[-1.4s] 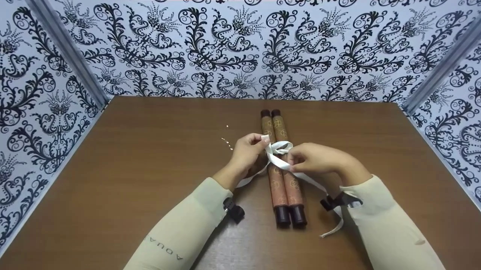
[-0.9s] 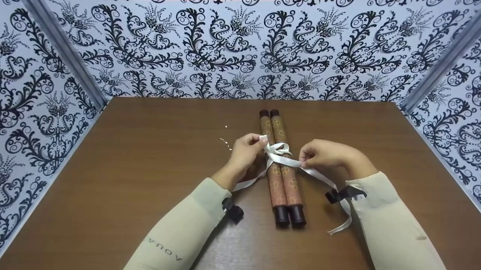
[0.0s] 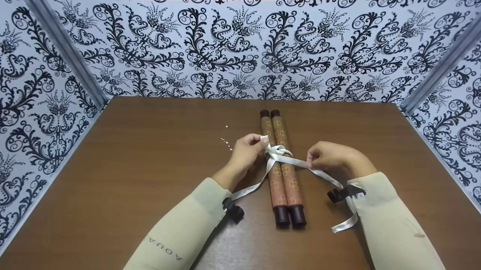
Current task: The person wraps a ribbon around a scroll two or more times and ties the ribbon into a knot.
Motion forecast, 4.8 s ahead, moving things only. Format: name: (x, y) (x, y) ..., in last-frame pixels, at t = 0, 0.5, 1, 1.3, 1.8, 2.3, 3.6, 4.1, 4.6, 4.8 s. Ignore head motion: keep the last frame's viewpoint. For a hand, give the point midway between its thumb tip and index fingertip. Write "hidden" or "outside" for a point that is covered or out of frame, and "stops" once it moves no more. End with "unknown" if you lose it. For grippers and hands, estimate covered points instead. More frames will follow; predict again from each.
white satin ribbon: (276, 154) (276, 154) (276, 154) (276, 154) (275, 154) (275, 155) (275, 152) (275, 153) (280, 156) (286, 158)
left hand: (269, 144) (269, 144) (270, 144) (270, 144) (271, 144) (271, 144) (265, 141) (268, 146) (285, 147) (286, 158)
right hand: (314, 170) (303, 152) (291, 149) (283, 145) (277, 150) (277, 151) (284, 148) stops

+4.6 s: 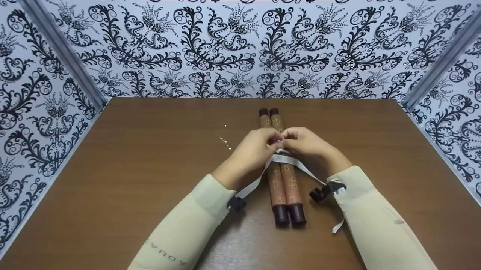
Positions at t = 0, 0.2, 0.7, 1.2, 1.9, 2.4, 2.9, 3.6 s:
left hand: (284, 146) (284, 157) (278, 160) (278, 153) (275, 150) stops

